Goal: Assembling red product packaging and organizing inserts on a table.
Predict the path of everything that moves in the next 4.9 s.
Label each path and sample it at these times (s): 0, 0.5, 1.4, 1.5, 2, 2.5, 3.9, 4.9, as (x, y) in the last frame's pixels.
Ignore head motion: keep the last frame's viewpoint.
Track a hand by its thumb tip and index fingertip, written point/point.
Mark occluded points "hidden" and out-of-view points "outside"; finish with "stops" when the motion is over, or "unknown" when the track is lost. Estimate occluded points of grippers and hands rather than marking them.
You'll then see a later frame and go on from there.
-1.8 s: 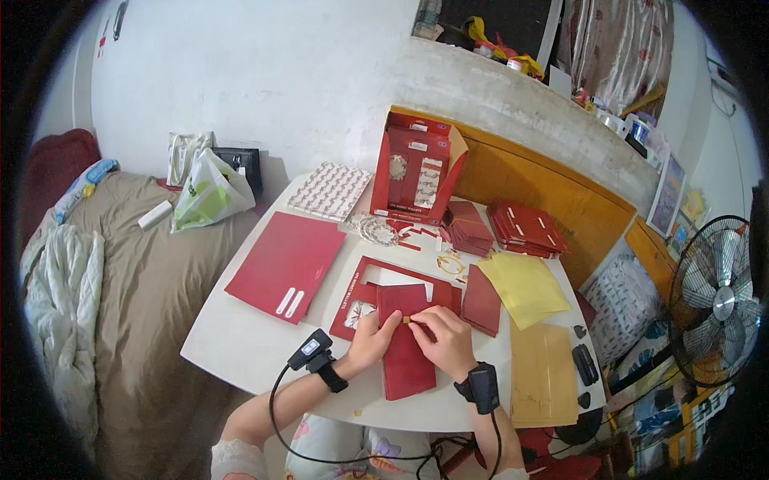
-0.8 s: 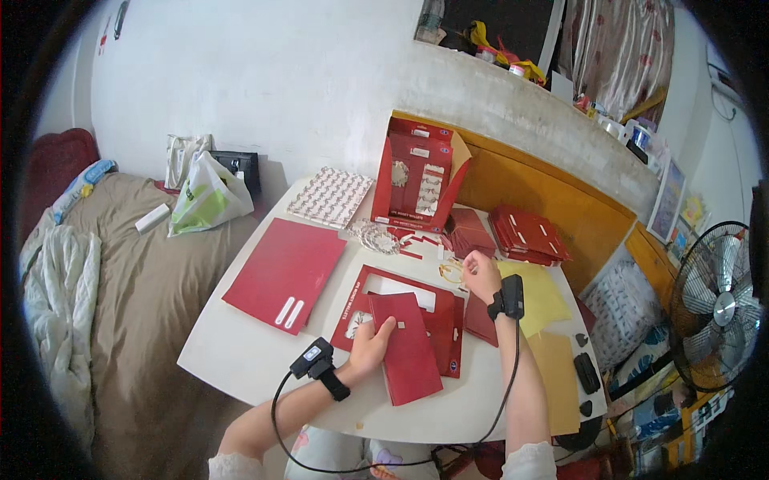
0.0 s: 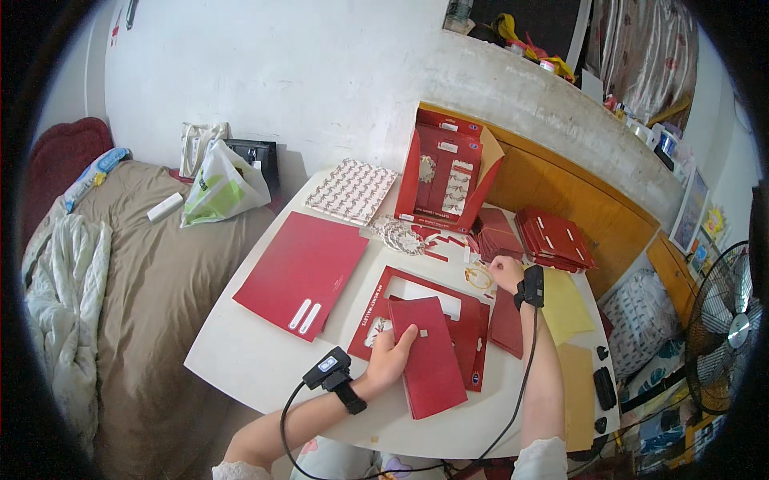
red envelope stack: (428, 358) (427, 357) (428, 355) (425, 352) (421, 345) (419, 344) (423, 358) (423, 359)
round white wreath cutout: hidden hidden hidden hidden (401, 235) (399, 236) (427, 341) (425, 339)
left hand: (413, 325)/(420, 338) (412, 325)/(420, 336) (409, 322)/(415, 333) (402, 319)/(411, 331) (398, 314)/(407, 317) (400, 312)/(410, 316) (391, 316)/(413, 322) (406, 323)/(422, 321)
right hand: (491, 267)/(493, 267) (485, 267)/(492, 270) (444, 258)/(453, 250) (419, 257)/(428, 241) (408, 252)/(419, 236) (424, 248)/(425, 238) (420, 362)/(440, 332) (417, 363)/(439, 333)

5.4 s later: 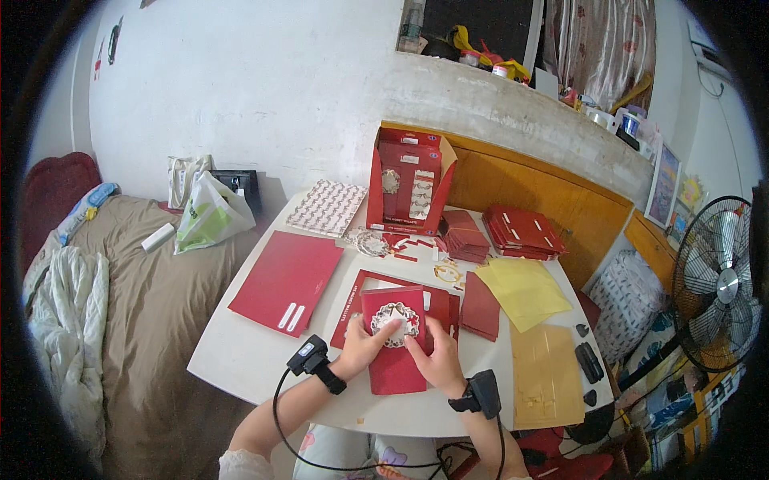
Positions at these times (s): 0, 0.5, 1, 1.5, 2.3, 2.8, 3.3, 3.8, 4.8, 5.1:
red envelope stack: (395, 341) (413, 354) (434, 344) (440, 363) (420, 393) (423, 393) (496, 305) (491, 305) (489, 327) (487, 325)
round white wreath cutout: (395, 325) (411, 352) (439, 333) (451, 355) (442, 391) (444, 391) (509, 316) (507, 315) (498, 332) (500, 332)
left hand: (397, 322)/(398, 316) (413, 354)/(416, 339) (417, 366)/(414, 361) (426, 381)/(424, 379) (413, 398)/(399, 397) (415, 395)/(407, 394) (400, 323)/(397, 302) (377, 314)/(373, 290) (388, 330)/(383, 323) (388, 329)/(383, 321)
right hand: (409, 339)/(421, 316) (415, 357)/(428, 336) (442, 350)/(450, 322) (448, 357)/(450, 340) (447, 387)/(441, 375) (447, 392)/(442, 378) (507, 321)/(513, 309) (512, 314)/(519, 301) (497, 332)/(507, 316) (500, 331)/(510, 316)

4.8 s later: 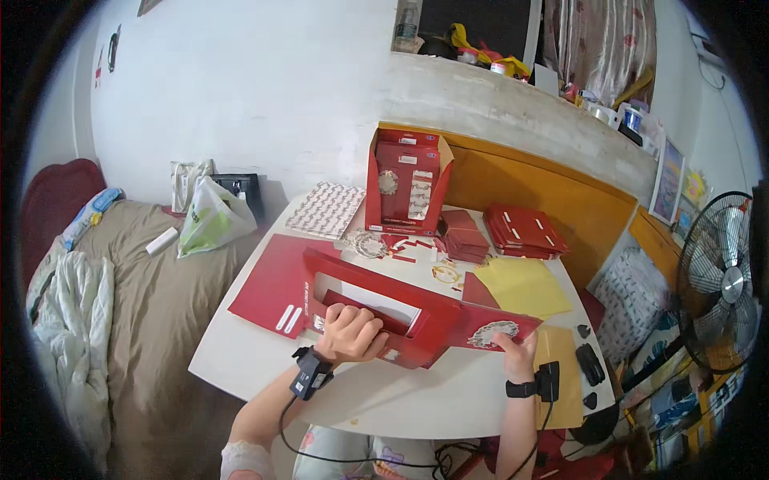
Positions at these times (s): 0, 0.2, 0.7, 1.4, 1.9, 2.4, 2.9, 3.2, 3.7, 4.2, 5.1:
red envelope stack: (484, 329) (483, 327) (484, 326) (455, 323) (406, 315) (401, 319) (401, 317) (401, 320) (399, 322) (391, 295) (373, 281)
round white wreath cutout: (494, 334) (495, 334) (495, 333) (480, 331) (431, 324) (424, 326) (427, 325) (426, 329) (420, 330) (409, 296) (385, 266)
red windowed packaging box: (387, 314) (384, 313) (388, 312) (398, 318) (404, 320) (405, 323) (407, 323) (407, 325) (407, 324) (399, 312) (413, 282)
left hand: (382, 332)/(375, 325) (381, 331)/(376, 324) (383, 335)/(382, 325) (350, 286)/(327, 266) (327, 285)/(341, 271) (359, 302)/(348, 267) (361, 302)/(352, 268) (356, 302)/(348, 269) (358, 306)/(352, 271) (356, 288)/(348, 271) (334, 281)/(326, 274)
right hand: (493, 334)/(503, 318) (496, 333)/(506, 318) (494, 336)/(508, 307) (476, 333)/(480, 316) (463, 331)/(455, 318) (458, 333)/(448, 312) (460, 333)/(451, 311) (461, 333)/(448, 316) (462, 332)/(447, 316) (485, 296)/(456, 290) (454, 306)/(456, 293)

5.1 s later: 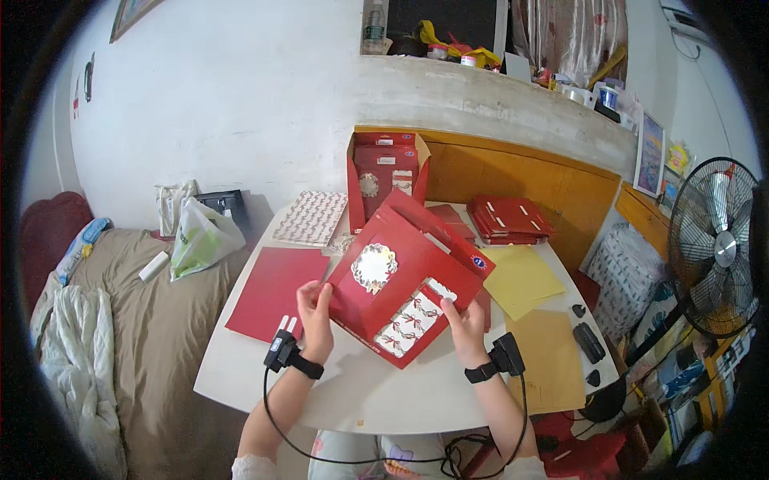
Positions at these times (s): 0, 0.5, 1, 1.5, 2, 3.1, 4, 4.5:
red envelope stack: (364, 283) (362, 327) (359, 342) (359, 351) (359, 356) (367, 363) stops
round white wreath cutout: (374, 268) (361, 312) (359, 327) (358, 339) (360, 343) (373, 350) stops
red windowed packaging box: (402, 280) (398, 305) (392, 311) (392, 320) (395, 323) (399, 327) stops
left hand: (326, 287)/(318, 281) (348, 298)/(344, 282) (348, 305)/(317, 277) (359, 319)/(355, 294) (367, 322)/(358, 296) (370, 332)/(349, 314) (369, 332)/(354, 321) (366, 333)/(362, 323)
right hand: (445, 300)/(446, 286) (438, 305)/(443, 290) (442, 311)/(461, 281) (438, 317)/(442, 297) (432, 321)/(440, 297) (375, 314)/(379, 309) (398, 331)/(389, 313) (400, 331)/(389, 322)

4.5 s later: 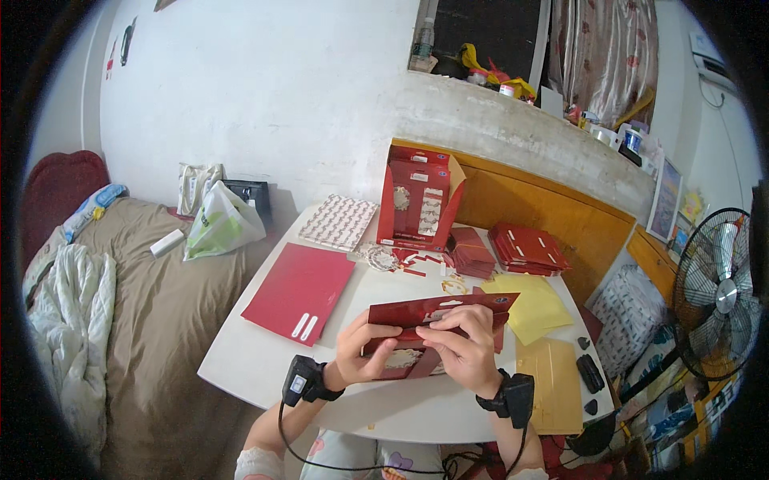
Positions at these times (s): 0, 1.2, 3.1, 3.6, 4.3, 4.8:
left hand: (395, 339)/(395, 329) (384, 334)/(384, 328) (381, 336)/(379, 331) (381, 337)/(380, 334) (384, 339)/(383, 335) (377, 334)/(375, 330)
right hand: (429, 341)/(422, 331) (443, 342)/(447, 323) (480, 335)/(476, 333) (459, 339)/(456, 339) (431, 343)/(430, 342) (493, 335)/(500, 327)

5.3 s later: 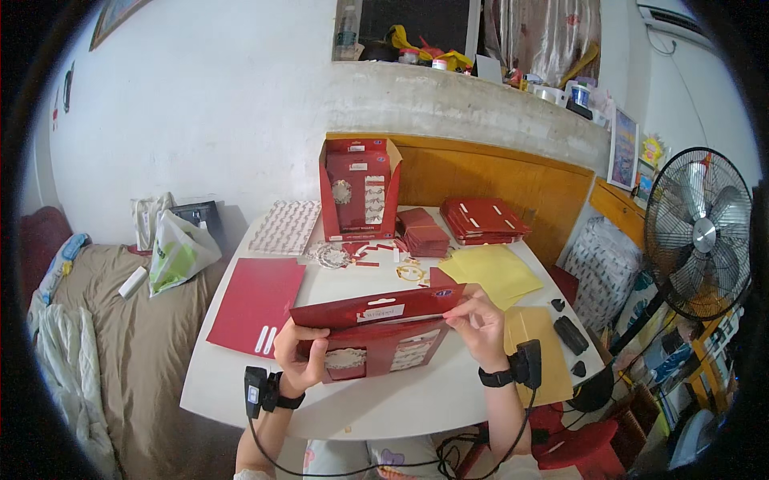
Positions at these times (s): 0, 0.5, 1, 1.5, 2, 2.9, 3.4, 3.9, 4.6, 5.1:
left hand: (323, 338)/(320, 334) (318, 340)/(316, 328) (318, 336)/(315, 330) (330, 337)/(320, 321) (338, 337)/(310, 326) (339, 338)/(329, 330) (310, 330)/(306, 322) (304, 330)/(301, 324) (313, 331)/(304, 322) (332, 330)/(325, 326)
right hand: (444, 322)/(447, 316) (434, 325)/(438, 321) (434, 327)/(437, 320) (432, 316)/(437, 299) (356, 333)/(356, 316) (373, 336)/(366, 326) (456, 316)/(464, 304) (448, 319)/(455, 311) (431, 325)/(433, 309) (433, 319)/(434, 313)

